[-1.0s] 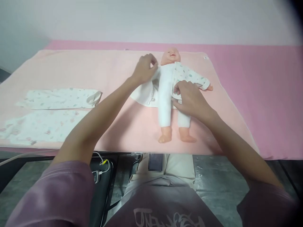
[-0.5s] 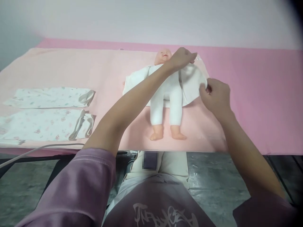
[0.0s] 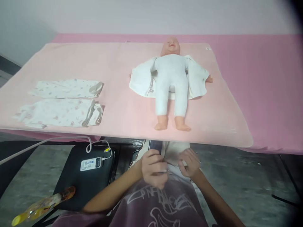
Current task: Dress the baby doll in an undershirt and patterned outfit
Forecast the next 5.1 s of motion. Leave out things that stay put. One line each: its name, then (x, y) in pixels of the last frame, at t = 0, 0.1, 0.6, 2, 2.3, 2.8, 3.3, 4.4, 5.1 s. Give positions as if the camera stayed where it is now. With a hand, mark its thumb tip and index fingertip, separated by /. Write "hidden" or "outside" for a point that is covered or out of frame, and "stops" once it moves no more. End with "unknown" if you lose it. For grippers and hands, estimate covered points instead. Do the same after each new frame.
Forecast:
white baby pants with teal print: (67, 88) (67, 88) (67, 88) (67, 88) (67, 88) (67, 88) (67, 88) (69, 51) (188, 162)
left hand: (166, 163)/(164, 161) (152, 157)/(152, 155) (151, 148)/(150, 144) (145, 149)/(146, 147) (128, 148)/(128, 144) unknown
right hand: (181, 159)/(180, 160) (173, 152)/(173, 152) (160, 146)/(163, 147) (168, 150)/(165, 154) (168, 150)/(165, 154) (168, 145)/(164, 148) (168, 144)/(164, 146) (178, 146)/(172, 149) (175, 197)/(175, 186)

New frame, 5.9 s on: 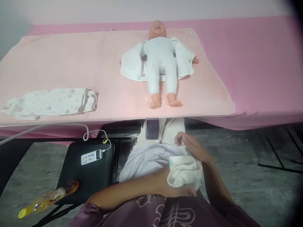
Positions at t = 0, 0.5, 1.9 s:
white baby pants with teal print: (185, 172) (181, 172) (177, 171)
left hand: (201, 194)/(203, 199) (191, 197)/(185, 191) (184, 183)/(186, 183)
right hand: (181, 136)/(175, 144) (162, 134)/(159, 125) (168, 135)/(162, 130)

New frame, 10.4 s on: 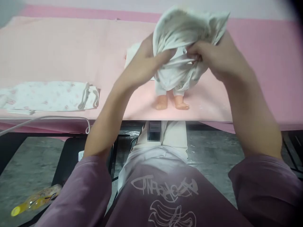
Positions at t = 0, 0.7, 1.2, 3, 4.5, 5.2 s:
white baby pants with teal print: (185, 47) (163, 99) (165, 103) (170, 79) (170, 78) (172, 75)
right hand: (191, 54)/(190, 53) (168, 95)/(170, 95) (164, 101)/(167, 101) (185, 67)/(183, 73) (184, 58)/(183, 67) (194, 53)/(184, 61)

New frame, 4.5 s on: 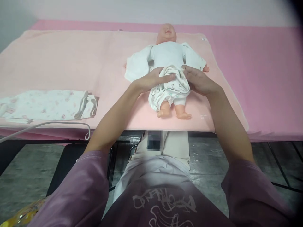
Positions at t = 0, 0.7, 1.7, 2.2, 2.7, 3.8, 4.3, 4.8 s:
white baby pants with teal print: (169, 87) (172, 85) (166, 86) (166, 81) (182, 80) (176, 95) (176, 91) (177, 89)
left hand: (177, 75)/(178, 76) (179, 84)/(180, 80) (170, 67)/(173, 71) (167, 68)/(170, 54) (172, 77)/(173, 54) (173, 92)/(172, 84) (173, 75)/(175, 68) (171, 90)/(180, 76)
right hand: (184, 68)/(183, 76) (194, 63)/(184, 70) (186, 91)/(186, 87) (177, 103)/(178, 91) (195, 65)/(185, 76) (182, 91)/(185, 86) (182, 85)/(178, 84) (187, 67)/(177, 73)

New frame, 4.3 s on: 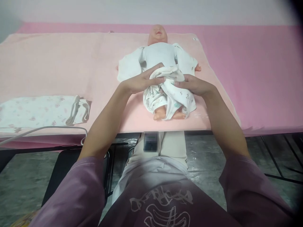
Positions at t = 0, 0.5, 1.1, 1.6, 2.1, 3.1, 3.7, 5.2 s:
white baby pants with teal print: (169, 92) (170, 90) (168, 93) (169, 91) (168, 92) (168, 93) (180, 107) (174, 103)
left hand: (164, 77)/(167, 68) (163, 92)/(172, 76) (164, 92)/(171, 82) (165, 95)/(172, 88) (167, 86)/(172, 82) (168, 95)/(176, 88) (173, 105)/(179, 97) (170, 107)/(172, 97)
right hand: (174, 86)/(170, 85) (177, 68)/(169, 74) (177, 74)/(172, 78) (176, 76)/(173, 80) (175, 79)/(171, 80) (176, 98)/(170, 91) (184, 110)/(186, 108) (186, 104)/(184, 99)

